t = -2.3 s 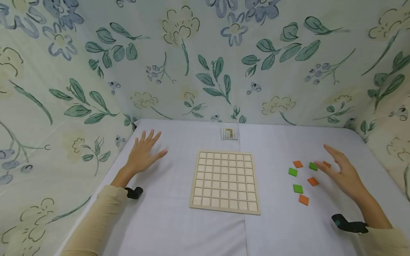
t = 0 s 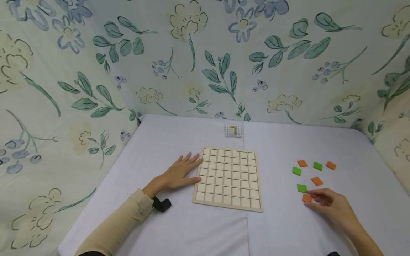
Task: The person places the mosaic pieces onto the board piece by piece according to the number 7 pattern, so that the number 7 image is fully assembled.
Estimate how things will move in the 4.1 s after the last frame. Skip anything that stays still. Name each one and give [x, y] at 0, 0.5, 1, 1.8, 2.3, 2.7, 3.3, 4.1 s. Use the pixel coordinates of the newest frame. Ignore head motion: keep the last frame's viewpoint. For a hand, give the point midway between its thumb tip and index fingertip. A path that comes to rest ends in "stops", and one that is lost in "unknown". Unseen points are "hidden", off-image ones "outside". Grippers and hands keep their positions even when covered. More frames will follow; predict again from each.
orange square mosaic tile: [307, 198] [307, 199] [308, 193] [288, 171] [271, 163] [253, 159] [233, 154] [221, 157]
right hand: [313, 199] [313, 202] [312, 196] [293, 174] [275, 166] [257, 161] [237, 156] [224, 158]

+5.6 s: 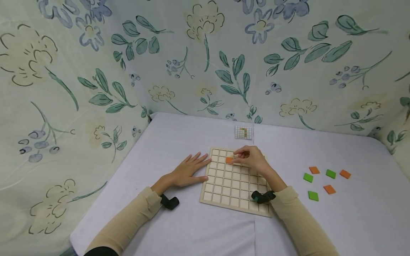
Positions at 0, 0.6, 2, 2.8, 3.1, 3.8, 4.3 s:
green square mosaic tile: [313, 196] [313, 196] [313, 196] [313, 196] [313, 196] [314, 194] [311, 187]
right hand: [237, 158] [260, 157] [320, 185] [321, 196] [321, 197] [322, 197] [317, 189]

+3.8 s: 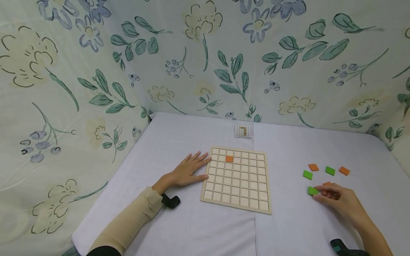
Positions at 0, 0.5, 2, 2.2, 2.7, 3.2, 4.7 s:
green square mosaic tile: [313, 191] [309, 184] [268, 161] [261, 160] [247, 158] [239, 159] [237, 160]
right hand: [321, 194] [316, 186] [274, 163] [267, 162] [252, 159] [244, 159] [246, 158]

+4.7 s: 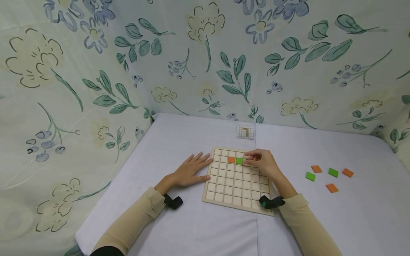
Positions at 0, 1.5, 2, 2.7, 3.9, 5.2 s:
orange square mosaic tile: [316, 169] [316, 169] [316, 169] [317, 169] [305, 159] [254, 158]
right hand: [248, 159] [319, 164] [322, 168] [323, 172] [313, 162] [259, 160]

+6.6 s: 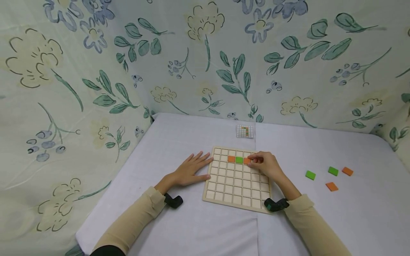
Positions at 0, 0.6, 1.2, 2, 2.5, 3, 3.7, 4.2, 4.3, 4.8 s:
green square mosaic tile: [311, 175] [311, 175] [311, 175] [311, 175] [311, 175] [311, 175] [307, 169] [287, 161] [283, 160] [263, 160]
right hand: [252, 161] [270, 158] [301, 162] [317, 174] [317, 178] [318, 178] [313, 172] [293, 163] [289, 162] [268, 162]

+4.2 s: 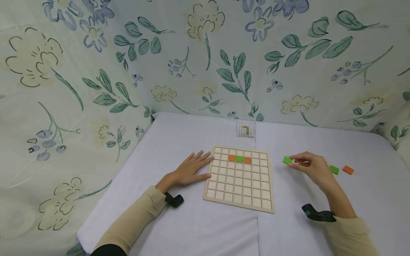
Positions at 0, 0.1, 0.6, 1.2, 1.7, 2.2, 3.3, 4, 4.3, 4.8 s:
green square mosaic tile: [288, 160] [283, 159] [264, 159] [251, 165] [248, 166] stops
right hand: [293, 162] [289, 161] [269, 161] [256, 166] [254, 168] [253, 168] [287, 165] [331, 175] [337, 181] [337, 186]

